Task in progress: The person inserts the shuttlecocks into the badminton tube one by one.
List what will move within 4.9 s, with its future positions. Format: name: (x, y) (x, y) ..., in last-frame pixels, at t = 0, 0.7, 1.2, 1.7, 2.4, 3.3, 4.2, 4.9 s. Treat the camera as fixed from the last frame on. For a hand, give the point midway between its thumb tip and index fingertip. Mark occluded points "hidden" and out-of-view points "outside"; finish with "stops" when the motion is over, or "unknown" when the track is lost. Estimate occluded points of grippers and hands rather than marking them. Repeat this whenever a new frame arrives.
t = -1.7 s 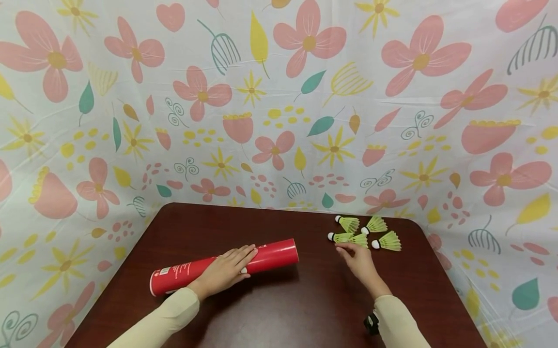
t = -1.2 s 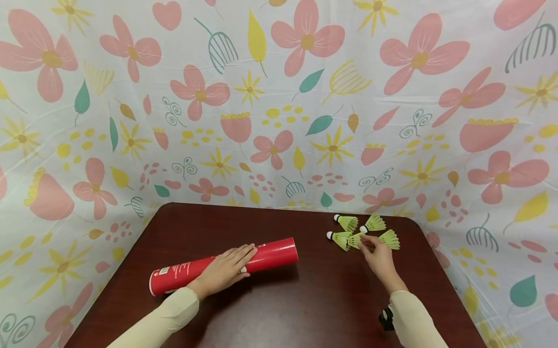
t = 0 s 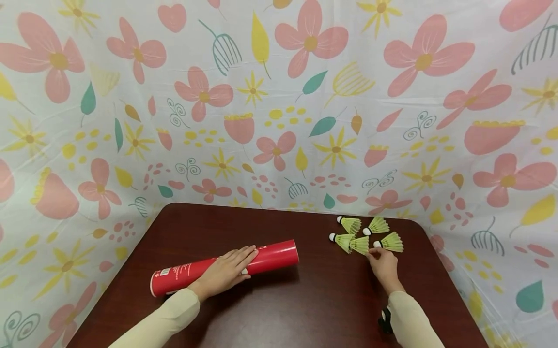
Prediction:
yellow shuttlecock: (359, 246) (363, 247) (367, 247) (363, 242) (337, 238) (308, 246) (301, 250) (298, 250)
right hand: (377, 253) (383, 252) (388, 252) (385, 248) (357, 244) (326, 252) (314, 256) (309, 258)

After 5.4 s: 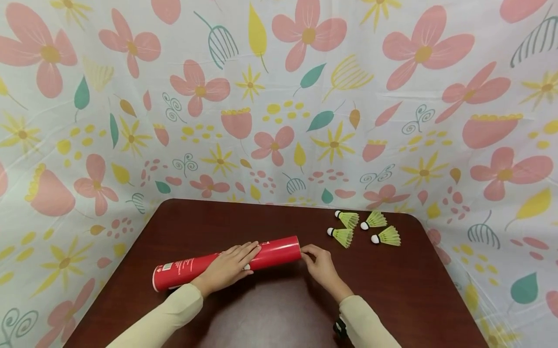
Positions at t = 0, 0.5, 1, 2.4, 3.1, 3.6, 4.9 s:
yellow shuttlecock: (342, 236) (342, 236) (342, 236) (340, 236) (331, 239) (322, 241) (301, 247)
right hand: (307, 254) (310, 254) (331, 244) (351, 244) (350, 243) (341, 244) (313, 252)

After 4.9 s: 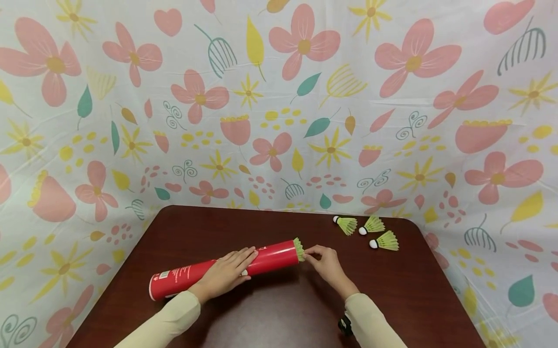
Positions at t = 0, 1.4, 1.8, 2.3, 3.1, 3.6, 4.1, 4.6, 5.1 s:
yellow shuttlecock: (346, 224) (346, 224) (346, 224) (346, 224) (346, 224) (345, 222) (344, 223) (338, 224) (332, 226)
right hand: (312, 256) (307, 256) (312, 252) (335, 238) (355, 229) (354, 230) (356, 230) (354, 228) (350, 231)

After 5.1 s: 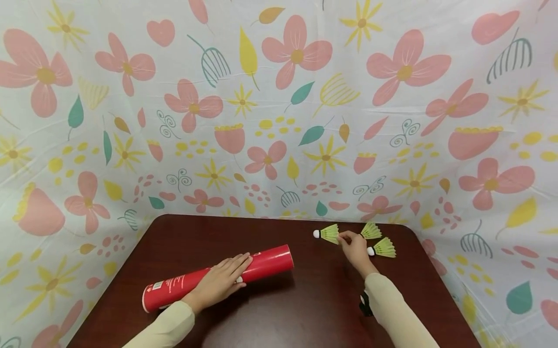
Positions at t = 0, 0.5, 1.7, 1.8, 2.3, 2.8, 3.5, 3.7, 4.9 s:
yellow shuttlecock: (328, 234) (323, 238) (302, 253) (301, 254) (297, 257) (296, 256) (293, 256) hidden hidden
right hand: (346, 238) (342, 243) (321, 259) (319, 260) (311, 263) (311, 262) (305, 263) (305, 263) (363, 240)

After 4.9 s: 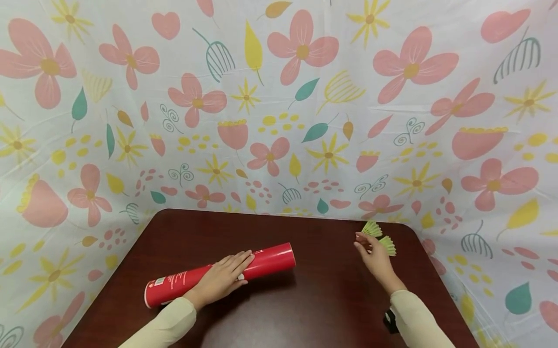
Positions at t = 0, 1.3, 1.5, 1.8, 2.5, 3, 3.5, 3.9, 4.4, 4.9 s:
yellow shuttlecock: (387, 246) (378, 249) (376, 248) (374, 250) (368, 249) (351, 243) (327, 244) (312, 246) (304, 251) (303, 254)
right hand: (364, 239) (400, 253) (397, 256) (394, 257) (387, 255) (370, 250) (347, 251) (332, 254) (321, 259) (317, 261)

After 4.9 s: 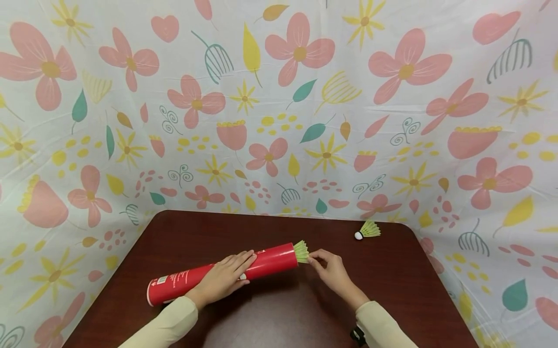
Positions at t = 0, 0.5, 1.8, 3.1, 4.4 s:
right hand: (315, 260) (312, 261) (306, 264) (339, 247) (384, 233)

